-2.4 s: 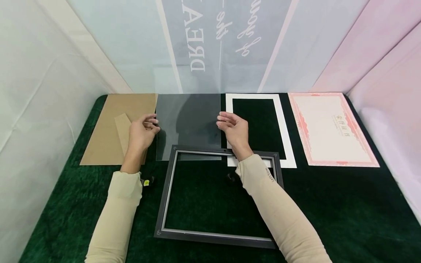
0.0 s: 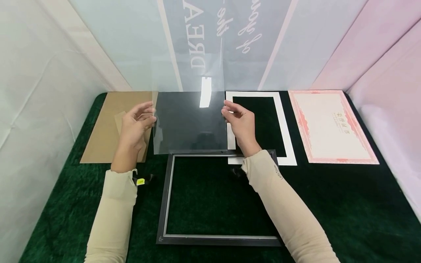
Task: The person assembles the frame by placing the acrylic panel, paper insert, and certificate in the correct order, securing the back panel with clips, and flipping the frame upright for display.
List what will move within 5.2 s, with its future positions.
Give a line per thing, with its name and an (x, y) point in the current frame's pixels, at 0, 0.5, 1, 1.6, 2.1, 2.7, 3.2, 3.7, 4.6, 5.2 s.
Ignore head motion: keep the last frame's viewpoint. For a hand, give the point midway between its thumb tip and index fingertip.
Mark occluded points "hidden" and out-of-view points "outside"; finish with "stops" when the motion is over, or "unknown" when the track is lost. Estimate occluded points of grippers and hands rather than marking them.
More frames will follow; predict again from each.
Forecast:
clear acrylic panel: (189, 104) (194, 113) (202, 122) (219, 133) (225, 148) (228, 152) (227, 148) (226, 154) (219, 155) (212, 157)
left hand: (156, 108) (164, 117) (172, 121) (186, 136) (191, 151) (195, 159) (195, 159) (188, 127) (193, 120) (183, 126)
right hand: (226, 105) (231, 115) (239, 125) (255, 134) (263, 143) (265, 147) (265, 146) (263, 146) (259, 143) (265, 157)

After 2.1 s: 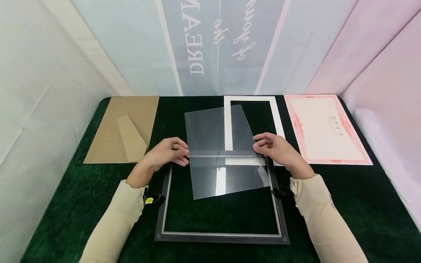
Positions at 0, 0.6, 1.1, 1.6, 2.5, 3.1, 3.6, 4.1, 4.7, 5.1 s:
clear acrylic panel: (222, 148) (225, 152) (224, 149) (223, 155) (217, 156) (209, 157) (207, 157) (213, 155) (215, 154) (216, 157)
left hand: (189, 151) (193, 159) (194, 159) (187, 129) (192, 122) (182, 128) (180, 128) (179, 129) (179, 131) (182, 125)
right hand: (258, 143) (260, 148) (260, 146) (258, 147) (254, 144) (260, 157) (259, 159) (267, 147) (268, 138) (268, 140)

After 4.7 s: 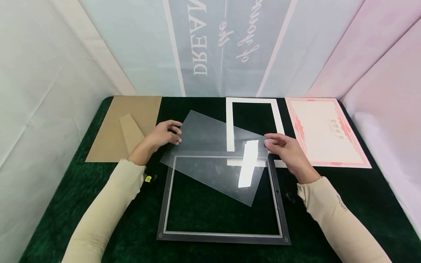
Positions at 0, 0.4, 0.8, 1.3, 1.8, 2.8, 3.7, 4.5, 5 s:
clear acrylic panel: (218, 154) (219, 157) (219, 162) (222, 170) (224, 175) (224, 188) (224, 191) stops
left hand: (182, 131) (185, 125) (186, 123) (185, 133) (184, 138) (180, 150) (180, 155) (188, 160) (195, 171)
right hand: (270, 139) (270, 141) (270, 142) (271, 143) (271, 146) (272, 155) (270, 159) stops

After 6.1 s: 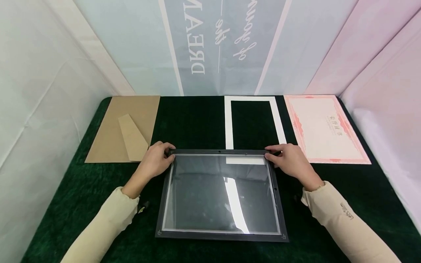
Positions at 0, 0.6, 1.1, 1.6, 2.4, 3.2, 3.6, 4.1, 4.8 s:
white paper mat insert: (255, 128) (255, 128) (255, 128) (255, 128) (255, 128) (256, 128) (257, 126) (260, 125) (266, 122)
left hand: (176, 153) (177, 147) (198, 172) (198, 174) (225, 127) (230, 130) (230, 131) (231, 130) (237, 130)
right hand: (270, 153) (265, 150) (263, 153) (260, 156) (287, 134) (290, 133) (290, 130) (294, 129) (300, 128)

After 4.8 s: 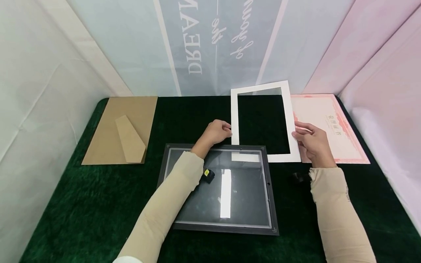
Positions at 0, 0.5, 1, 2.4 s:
white paper mat insert: (264, 122) (271, 123) (280, 123) (293, 118)
left hand: (235, 130) (240, 133) (250, 133) (260, 127)
right hand: (298, 128) (307, 131) (317, 130) (330, 130)

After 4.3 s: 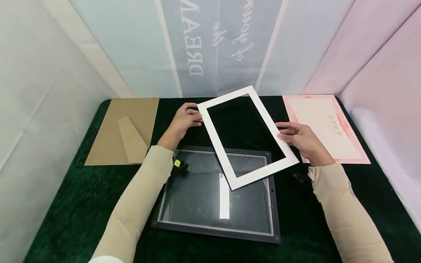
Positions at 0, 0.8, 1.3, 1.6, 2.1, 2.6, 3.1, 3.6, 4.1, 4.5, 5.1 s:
white paper mat insert: (242, 134) (230, 155) (230, 159) (227, 164) (226, 165) (221, 163) (220, 165) (222, 174) (219, 182) (219, 188) (218, 190)
left hand: (202, 109) (198, 120) (201, 124) (201, 123) (201, 124) (191, 124) (187, 128) (187, 135) (181, 142) (179, 149) (180, 152)
right hand: (281, 129) (266, 141) (263, 141) (259, 143) (257, 143) (273, 146) (274, 148) (275, 149) (270, 155) (269, 157) (266, 159)

